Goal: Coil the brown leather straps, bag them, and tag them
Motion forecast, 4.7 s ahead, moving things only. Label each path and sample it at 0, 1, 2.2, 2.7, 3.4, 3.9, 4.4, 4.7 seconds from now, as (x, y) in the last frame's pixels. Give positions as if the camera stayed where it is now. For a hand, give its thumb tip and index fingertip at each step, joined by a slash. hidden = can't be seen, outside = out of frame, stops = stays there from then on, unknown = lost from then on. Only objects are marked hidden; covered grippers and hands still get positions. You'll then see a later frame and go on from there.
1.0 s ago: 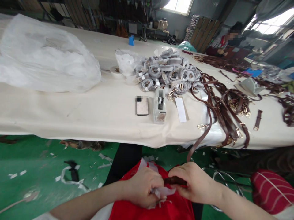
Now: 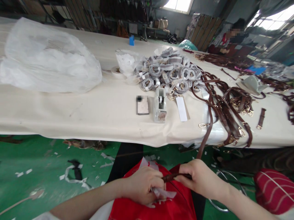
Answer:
brown leather strap with gold clasps: (177, 176) (176, 186) (179, 154) (199, 152) (231, 161) (219, 163) (230, 167) (224, 164)
translucent plastic sleeve: (163, 194) (162, 192) (159, 169) (164, 163) (163, 159) (164, 161) (167, 162) (168, 162)
left hand: (158, 196)/(157, 197) (164, 204)/(152, 197) (164, 177)/(158, 178) (166, 168)/(168, 170) (162, 162)/(161, 164) (167, 168)/(167, 167) (167, 169)/(164, 167) (169, 167)/(168, 167)
right hand: (177, 176)/(185, 183) (181, 191)/(174, 187) (190, 164)/(190, 163) (183, 152)/(176, 146) (255, 158)/(240, 154) (228, 158)/(217, 156) (250, 164)/(237, 161) (234, 158)/(223, 156)

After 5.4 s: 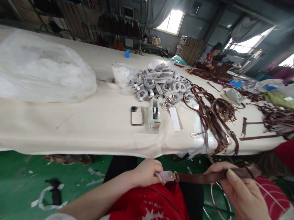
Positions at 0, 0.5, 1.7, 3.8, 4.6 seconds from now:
brown leather strap with gold clasps: (215, 177) (206, 172) (182, 165) (179, 149) (195, 145)
translucent plastic sleeve: (165, 177) (169, 183) (167, 175) (168, 166) (173, 162)
left hand: (165, 184)/(163, 182) (169, 191)/(170, 189) (171, 166)/(168, 181) (171, 159)/(166, 171) (184, 146)/(182, 163)
right hand: (226, 171)/(214, 170) (215, 164)/(205, 166) (183, 163)/(176, 153) (173, 156)/(168, 154) (190, 149)/(181, 141)

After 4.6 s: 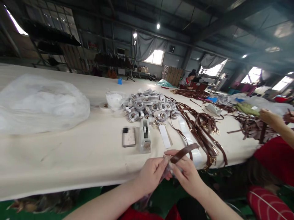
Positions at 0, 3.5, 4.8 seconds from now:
brown leather strap with gold clasps: (177, 158) (176, 189) (160, 181)
translucent plastic sleeve: (161, 177) (172, 201) (163, 188)
left hand: (167, 160)/(170, 177) (106, 125)/(105, 122) (159, 168)/(162, 181)
right hand: (173, 162)/(166, 156) (175, 182)/(169, 188) (153, 201)/(150, 198)

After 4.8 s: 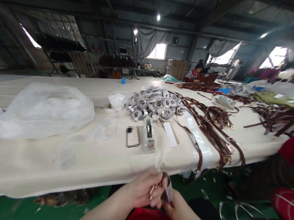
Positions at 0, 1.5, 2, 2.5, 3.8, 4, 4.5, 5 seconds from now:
brown leather strap with gold clasps: (165, 185) (154, 179) (155, 171) (164, 181) (165, 184) (175, 187) (161, 179) (163, 176)
translucent plastic sleeve: (169, 193) (155, 187) (158, 177) (167, 185) (167, 186) (176, 187) (161, 176) (165, 178)
left hand: (163, 172)/(167, 187) (153, 144)/(159, 142) (146, 142)/(151, 139) (161, 162)/(166, 158) (161, 187)/(160, 166) (173, 198)/(165, 188) (156, 160)/(164, 189) (162, 182)/(161, 170)

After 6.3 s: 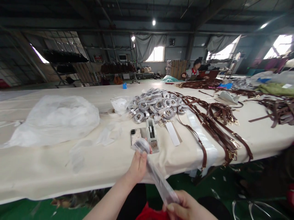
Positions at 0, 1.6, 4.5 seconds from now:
brown leather strap with gold clasps: (152, 165) (167, 200) (163, 192)
translucent plastic sleeve: (154, 170) (167, 200) (164, 191)
left hand: (144, 153)/(152, 149) (172, 196)/(171, 184) (166, 189)/(171, 196)

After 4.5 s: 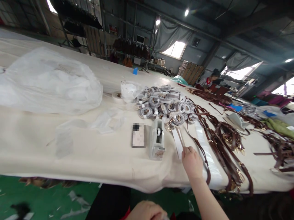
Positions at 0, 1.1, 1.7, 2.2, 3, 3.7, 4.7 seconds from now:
brown leather strap with gold clasps: (162, 217) outside outside outside outside outside outside
translucent plastic sleeve: (163, 216) outside outside outside outside outside outside
white and brown paper strip: (180, 142) (190, 157) outside outside outside outside outside
left hand: (168, 217)/outside outside outside outside outside outside outside
right hand: (183, 152)/(182, 152) (202, 177)/(197, 172) outside outside outside (180, 213)/outside outside

